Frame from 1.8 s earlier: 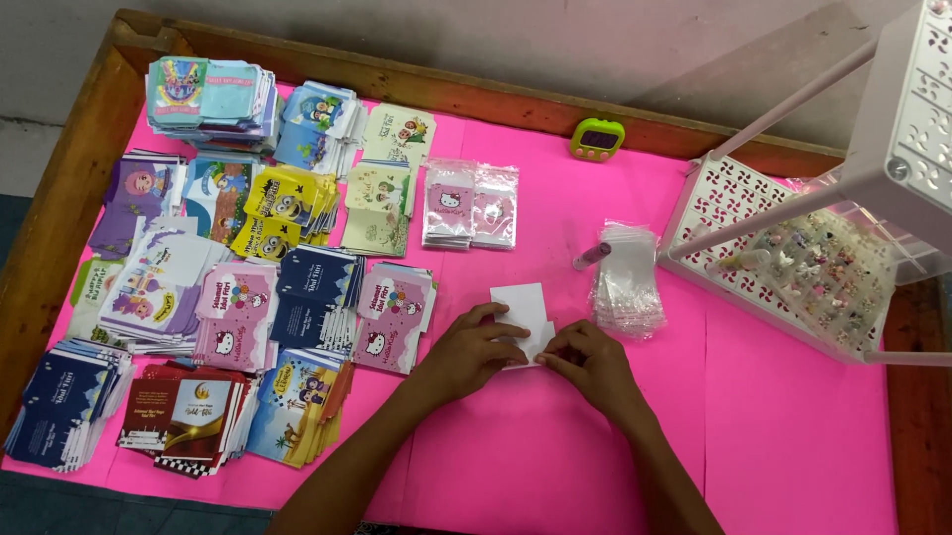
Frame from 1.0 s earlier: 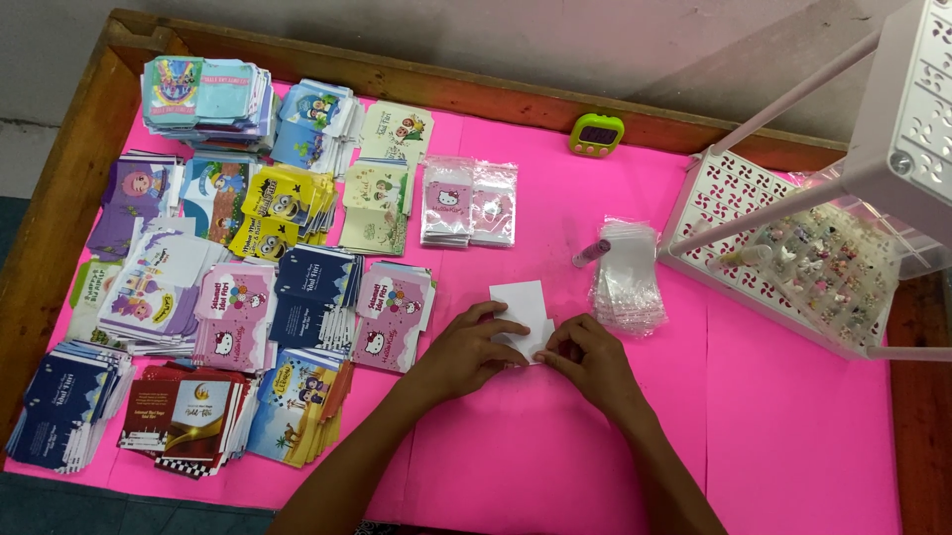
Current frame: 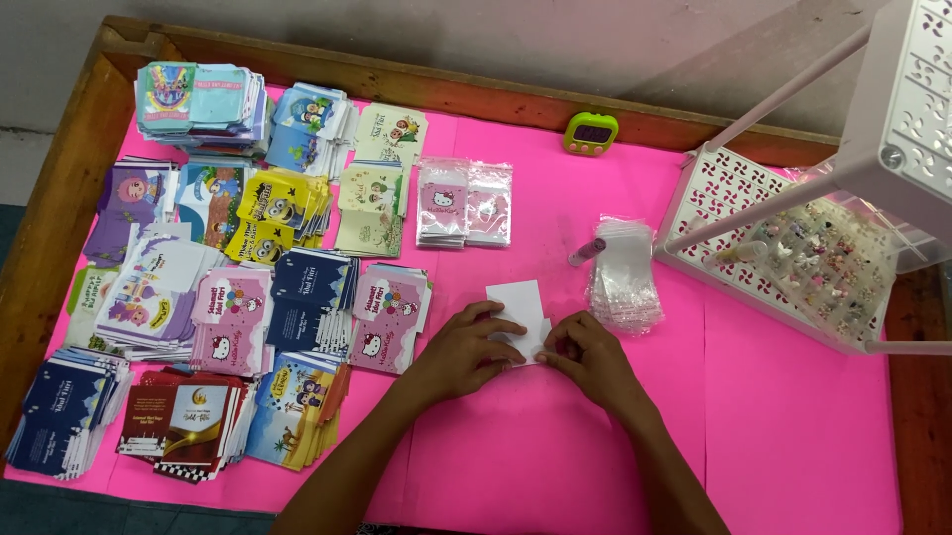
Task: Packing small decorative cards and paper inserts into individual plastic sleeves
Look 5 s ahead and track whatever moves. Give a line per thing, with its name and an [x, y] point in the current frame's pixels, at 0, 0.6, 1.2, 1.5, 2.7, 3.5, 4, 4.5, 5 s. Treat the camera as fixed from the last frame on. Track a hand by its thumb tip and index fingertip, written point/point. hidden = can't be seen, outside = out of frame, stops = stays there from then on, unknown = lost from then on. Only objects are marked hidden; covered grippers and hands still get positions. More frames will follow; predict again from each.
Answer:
left hand: [507, 364]/[519, 363] [507, 366]/[520, 359] [503, 366]/[518, 360] [493, 366]/[518, 361] [497, 363]/[520, 359] [500, 369]/[516, 353] [497, 368]/[516, 354] [497, 366]/[515, 351] [491, 366]/[527, 337]
right hand: [540, 360]/[550, 347] [538, 362]/[547, 348] [556, 363]/[560, 352] [549, 355]/[551, 347] [568, 364]/[577, 379] [511, 373]/[524, 388] [561, 362]/[572, 376] [509, 373]/[524, 387] [565, 367]/[574, 381]

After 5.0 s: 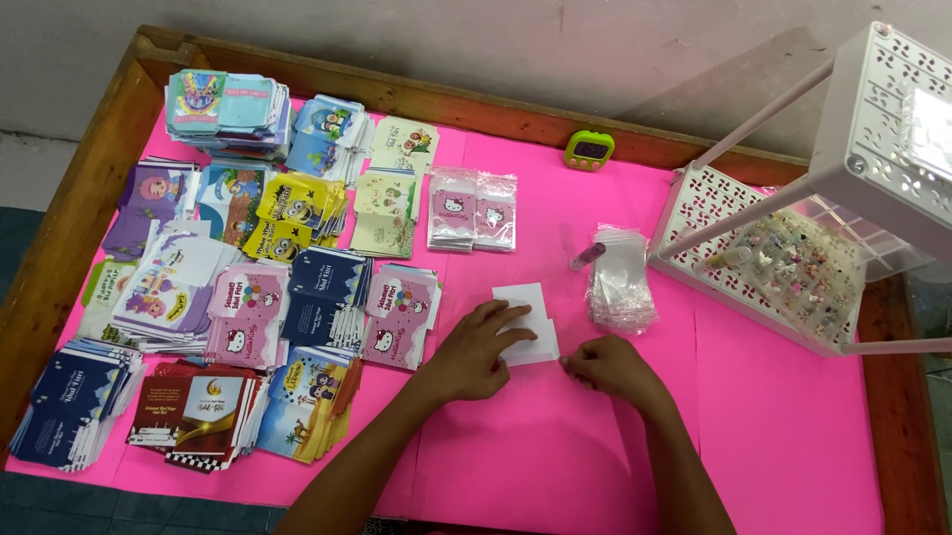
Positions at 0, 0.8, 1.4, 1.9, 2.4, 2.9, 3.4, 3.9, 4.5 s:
pink Hello Kitty paper envelope with white inside: [524, 324] [516, 354] [511, 356] stops
left hand: [498, 365]/[532, 338] [531, 352]/[532, 323] [527, 352]/[531, 337] [511, 357]/[523, 331] [514, 359]/[526, 330] stops
right hand: [567, 368]/[575, 382] [544, 355]/[547, 324] [547, 359]/[547, 332] [550, 359]/[547, 335] [552, 364]/[543, 332] [549, 356]/[543, 326] [559, 358]/[554, 328] [558, 359]/[542, 331] [563, 363]/[550, 336]

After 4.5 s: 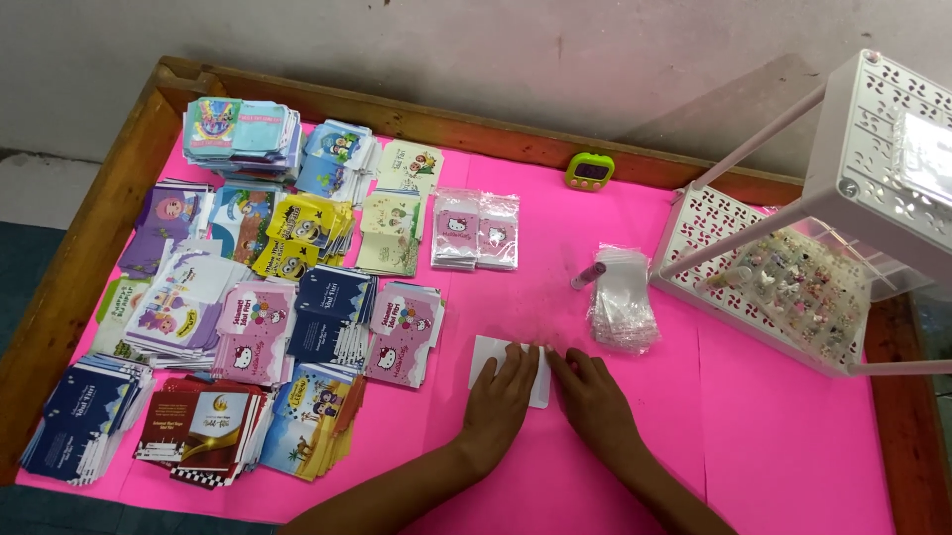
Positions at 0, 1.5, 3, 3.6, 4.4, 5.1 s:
pink Hello Kitty paper envelope with white inside: [510, 372] [512, 370] [514, 373] [584, 316] [560, 322] [559, 323]
left hand: [516, 384]/[534, 348] [514, 386]/[528, 348] [522, 357]/[531, 349] [538, 360]/[513, 329] [542, 360]/[530, 366] [541, 361]/[533, 362]
right hand: [565, 381]/[551, 353] [543, 346]/[559, 370] [540, 374]/[558, 368] [554, 353]/[556, 347] [553, 352]/[549, 371] [552, 358]/[538, 368]

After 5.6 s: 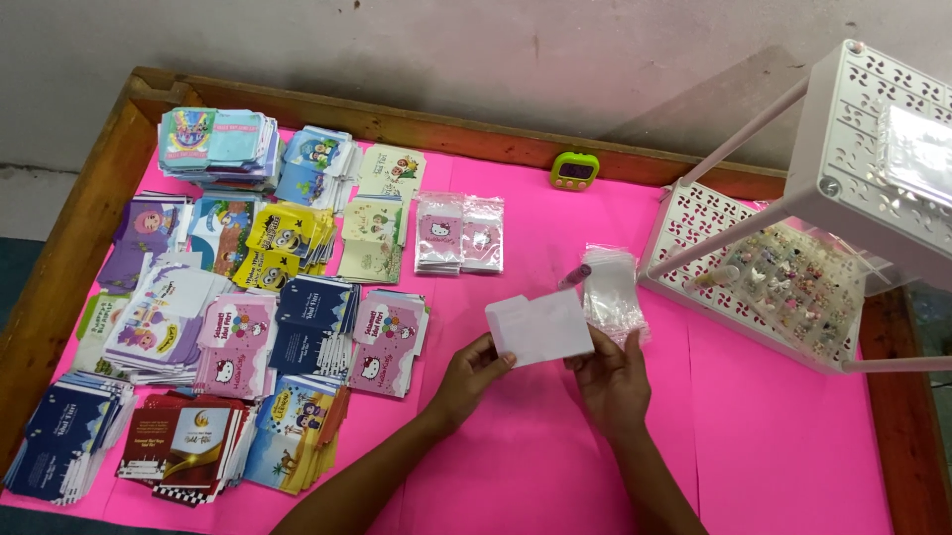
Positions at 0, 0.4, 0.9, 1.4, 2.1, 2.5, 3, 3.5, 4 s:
pink Hello Kitty paper envelope with white inside: [538, 328] [536, 348] [546, 349] stops
left hand: [523, 350]/[516, 362] [532, 371]/[528, 374] [529, 368]/[532, 361] [529, 372]/[529, 365] [520, 367]/[521, 361] stops
right hand: [641, 335]/[577, 327] [558, 364]/[546, 341] [542, 352]/[543, 356] [534, 356]/[541, 358] [524, 359]/[534, 363] [527, 366]/[532, 360] [527, 365]/[534, 357] [528, 361]/[536, 356] [533, 360]/[539, 351]

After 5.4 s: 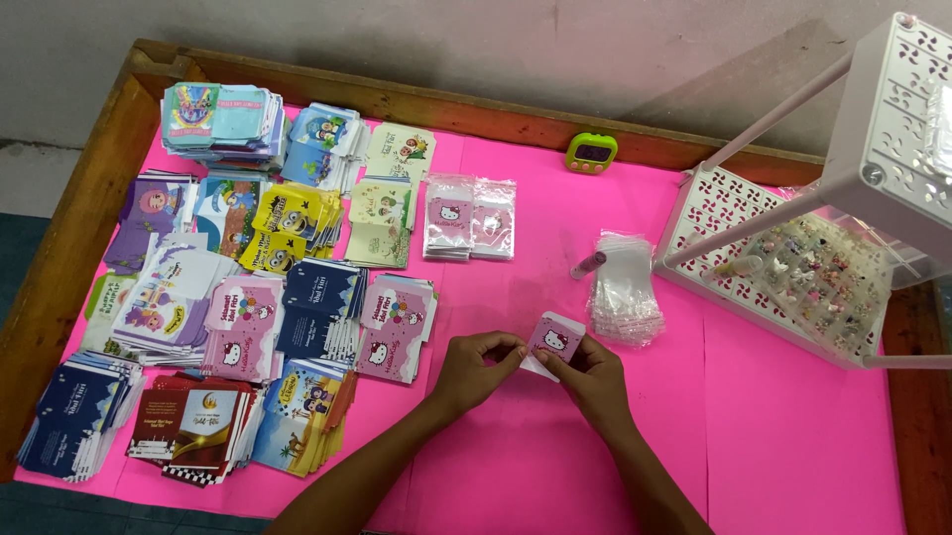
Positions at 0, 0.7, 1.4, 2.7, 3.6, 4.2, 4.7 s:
pink Hello Kitty paper envelope with white inside: [552, 346] [552, 349] [548, 349] [542, 340] stops
left hand: [521, 349]/[528, 349] [520, 351]/[523, 349] [517, 351]/[519, 348] [509, 341]/[511, 343] stops
right hand: [535, 354]/[543, 342] [548, 340]/[551, 347] [563, 337]/[557, 337] [541, 352]/[547, 369] [538, 365]/[543, 372] [531, 374]/[538, 369] [549, 349]/[543, 360]

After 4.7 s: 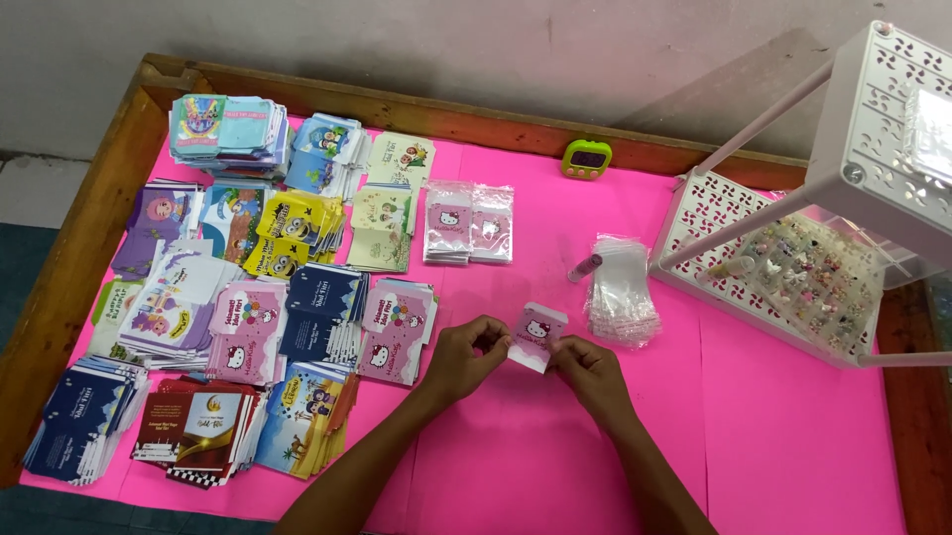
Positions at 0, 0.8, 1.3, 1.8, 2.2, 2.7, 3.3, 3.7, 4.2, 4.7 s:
pink Hello Kitty paper envelope with white inside: [537, 337] [515, 381] [517, 388] [502, 361] [515, 350] [523, 378] [520, 392] [536, 375] [522, 379] [510, 378]
left hand: [505, 341]/[507, 340] [522, 358]/[519, 357] [523, 357]/[522, 359] [494, 326]/[494, 333] [495, 325]/[494, 330] [521, 356]/[520, 355] [520, 370]/[513, 368] [509, 372]/[501, 367] [521, 359]/[517, 358] [514, 345]/[512, 349]
right hand: [548, 349]/[542, 360] [530, 367]/[520, 365] [529, 367]/[521, 371] [537, 366]/[526, 368] [540, 350]/[540, 352] [544, 351]/[537, 351] [534, 364]/[530, 367] [559, 348]/[558, 353] [539, 358]/[533, 357] [534, 365]/[529, 369]

